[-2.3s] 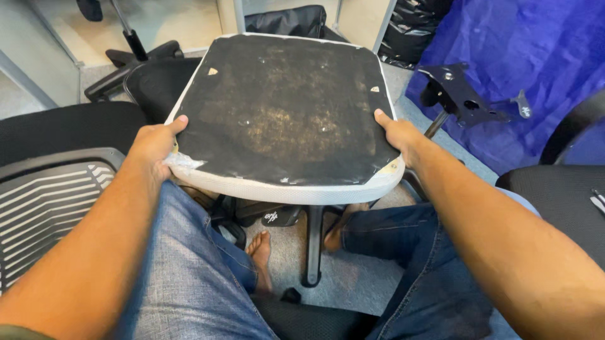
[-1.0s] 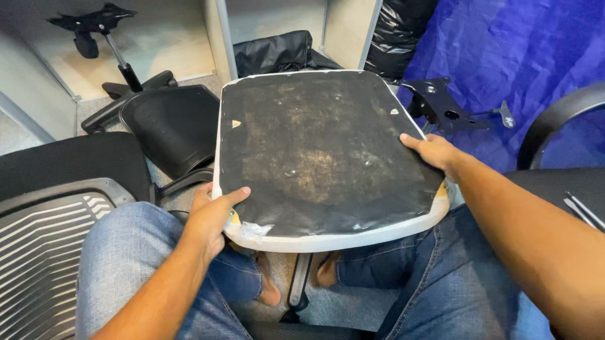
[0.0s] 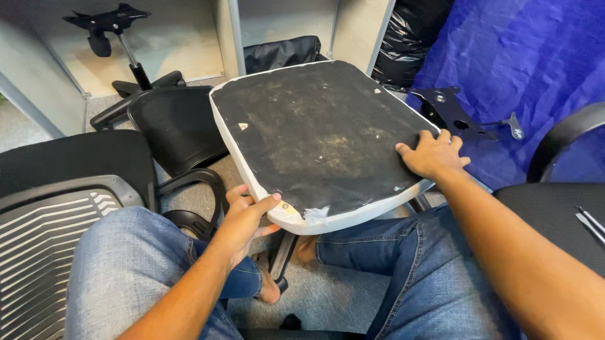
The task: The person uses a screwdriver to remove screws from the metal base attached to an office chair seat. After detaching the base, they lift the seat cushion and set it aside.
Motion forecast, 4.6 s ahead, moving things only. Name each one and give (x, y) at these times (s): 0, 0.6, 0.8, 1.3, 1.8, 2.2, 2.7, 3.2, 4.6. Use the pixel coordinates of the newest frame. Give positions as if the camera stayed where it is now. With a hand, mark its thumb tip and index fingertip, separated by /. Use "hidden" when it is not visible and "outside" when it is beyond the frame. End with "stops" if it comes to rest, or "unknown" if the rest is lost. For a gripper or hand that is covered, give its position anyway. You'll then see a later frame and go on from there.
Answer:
seat cushion with black underside and white edge: (320, 142) (334, 165) (334, 172) (342, 166) (346, 156) stops
left hand: (278, 194)/(256, 185) (302, 219)/(300, 219) (253, 182)/(250, 186) (229, 157)/(227, 158) (241, 150)/(239, 153) (243, 155)/(239, 158) (243, 167)/(239, 167) (240, 167)/(237, 166) (238, 164)/(235, 167)
right hand: (396, 148)/(421, 135) (401, 158)/(415, 139) (420, 152)/(434, 137) (443, 158)/(483, 168) (439, 163)/(483, 156) (440, 164)/(479, 155) (439, 160)/(476, 149) (431, 154)/(467, 142) (436, 148)/(451, 151)

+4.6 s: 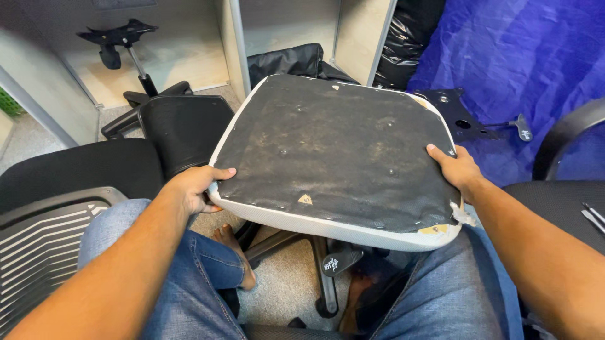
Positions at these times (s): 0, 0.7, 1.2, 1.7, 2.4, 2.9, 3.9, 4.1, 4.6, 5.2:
seat cushion with black underside and white edge: (338, 157) (323, 161) (321, 161) (339, 157) (331, 161) (333, 160) (341, 170) (344, 165) (343, 165) (347, 173)
left hand: (233, 171)/(231, 174) (220, 200)/(216, 201) (219, 168)/(211, 172) (242, 153)/(232, 155) (231, 157)/(227, 159) (236, 147)/(226, 151) (244, 158)/(227, 160) (244, 155)/(227, 157) (244, 156)/(223, 158) (245, 164)/(224, 167)
right hand: (428, 148)/(444, 150) (413, 144)/(425, 145) (418, 151)/(427, 152) (439, 156)/(453, 157) (433, 157)/(442, 159) (433, 159)/(444, 163) (444, 171)/(451, 174) (443, 165)/(445, 169) (442, 163)/(442, 170) (447, 169)/(455, 173)

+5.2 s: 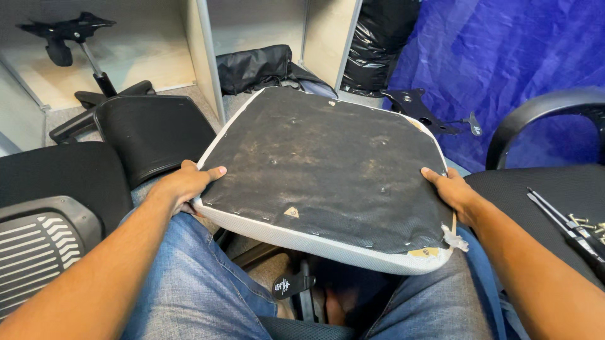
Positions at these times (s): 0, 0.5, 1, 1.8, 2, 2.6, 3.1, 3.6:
seat cushion with black underside and white edge: (329, 177) (328, 187) (334, 177) (325, 184) (314, 177) (308, 166) (328, 179) (334, 179)
left hand: (224, 169)/(200, 173) (221, 188)/(213, 186) (224, 155)/(211, 154) (219, 171)/(212, 166) (209, 168)/(188, 164) (203, 177)/(185, 167) (221, 175)/(193, 169) (183, 172)/(192, 180)
right hand: (424, 171)/(431, 174) (429, 176)/(437, 177) (436, 180)/(451, 185) (428, 189)/(451, 177) (417, 183)/(440, 169) (403, 157)/(422, 142) (426, 178)/(455, 165) (381, 173)/(408, 149)

